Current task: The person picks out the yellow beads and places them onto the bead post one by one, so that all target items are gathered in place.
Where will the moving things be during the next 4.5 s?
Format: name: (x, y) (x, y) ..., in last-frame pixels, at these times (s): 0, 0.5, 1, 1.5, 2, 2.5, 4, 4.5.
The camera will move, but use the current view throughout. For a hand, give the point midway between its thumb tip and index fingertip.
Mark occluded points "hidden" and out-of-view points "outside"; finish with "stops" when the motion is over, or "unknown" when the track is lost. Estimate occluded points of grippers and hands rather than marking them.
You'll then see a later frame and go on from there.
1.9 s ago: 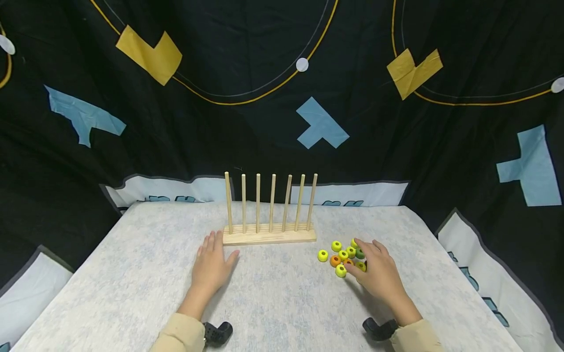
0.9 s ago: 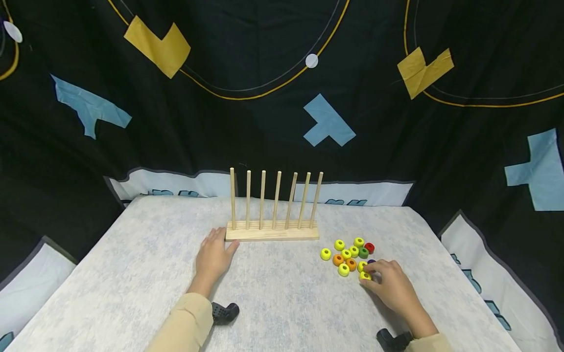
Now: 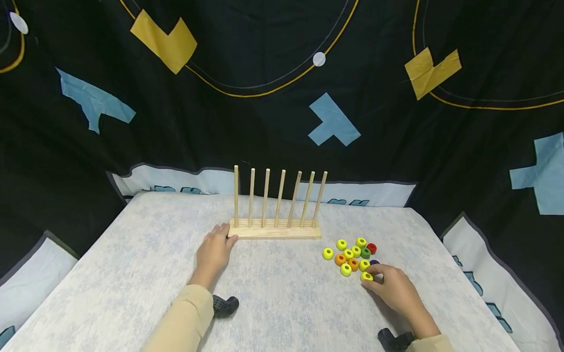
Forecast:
yellow bead: (367, 278) (360, 261) (355, 249) (317, 224) (286, 205) (269, 189) (236, 163) (235, 167)
right hand: (355, 277) (349, 260) (334, 245) (307, 224) (277, 206) (260, 190) (230, 162) (229, 166)

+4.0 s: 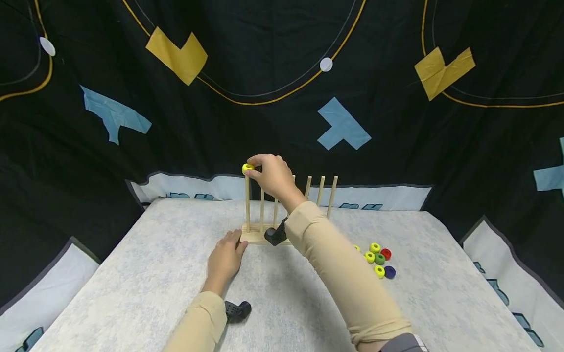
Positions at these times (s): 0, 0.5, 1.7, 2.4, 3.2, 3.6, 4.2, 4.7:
yellow bead: (247, 168) (246, 173) (248, 230) stops
right hand: (240, 168) (239, 172) (265, 178) (305, 200) (331, 238) (331, 251) (331, 256) (328, 252)

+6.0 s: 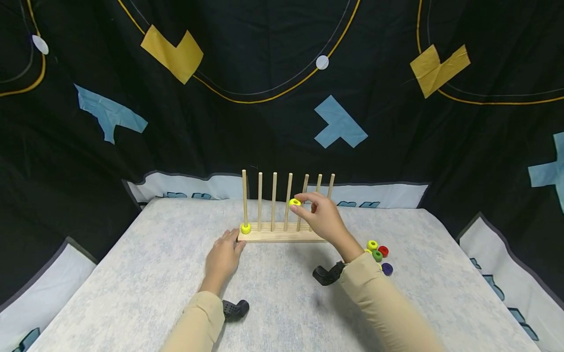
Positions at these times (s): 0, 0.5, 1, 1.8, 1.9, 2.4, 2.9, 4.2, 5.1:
yellow bead: (294, 203) (285, 187) (280, 177) (253, 167) (252, 168) (246, 167) (243, 170) (246, 223) (246, 223)
right hand: (286, 203) (277, 186) (271, 176) (246, 166) (245, 166) (239, 166) (236, 168) (243, 172) (288, 206)

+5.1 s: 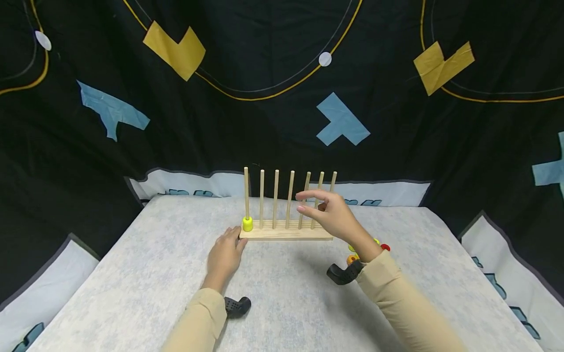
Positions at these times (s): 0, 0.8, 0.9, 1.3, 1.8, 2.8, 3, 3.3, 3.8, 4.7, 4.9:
yellow bead: (376, 241) (376, 241) (376, 241) (376, 241) (372, 243) (373, 241) (373, 241) (373, 237) (360, 231) (301, 222) (291, 211)
right hand: (290, 204) (352, 215) (357, 217) (364, 232) (365, 237) (363, 241) (363, 239) (362, 235) (350, 228) (291, 221) (282, 211)

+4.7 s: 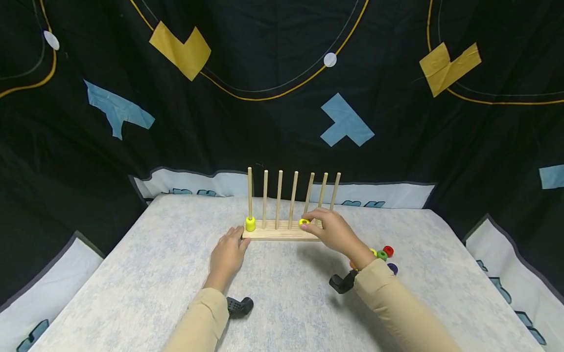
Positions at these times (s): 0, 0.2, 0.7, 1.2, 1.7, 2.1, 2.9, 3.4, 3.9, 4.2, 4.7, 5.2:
yellow bead: (304, 223) (294, 212) (285, 186) (279, 170) (269, 165) (256, 165) (249, 167) (249, 169) (250, 215) stops
right hand: (294, 222) (285, 212) (276, 187) (270, 169) (260, 164) (248, 164) (242, 165) (242, 167) (243, 166) (245, 167) (253, 184) (263, 205)

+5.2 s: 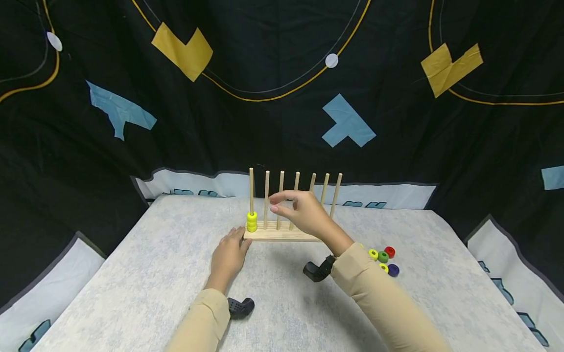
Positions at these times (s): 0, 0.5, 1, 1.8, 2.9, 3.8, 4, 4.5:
yellow bead: (359, 248) (359, 248) (359, 248) (359, 248) (358, 247) (340, 238) (331, 238) (308, 233)
right hand: (264, 205) (290, 216) (322, 217) (348, 237) (348, 246) (329, 238) (320, 237) (297, 233)

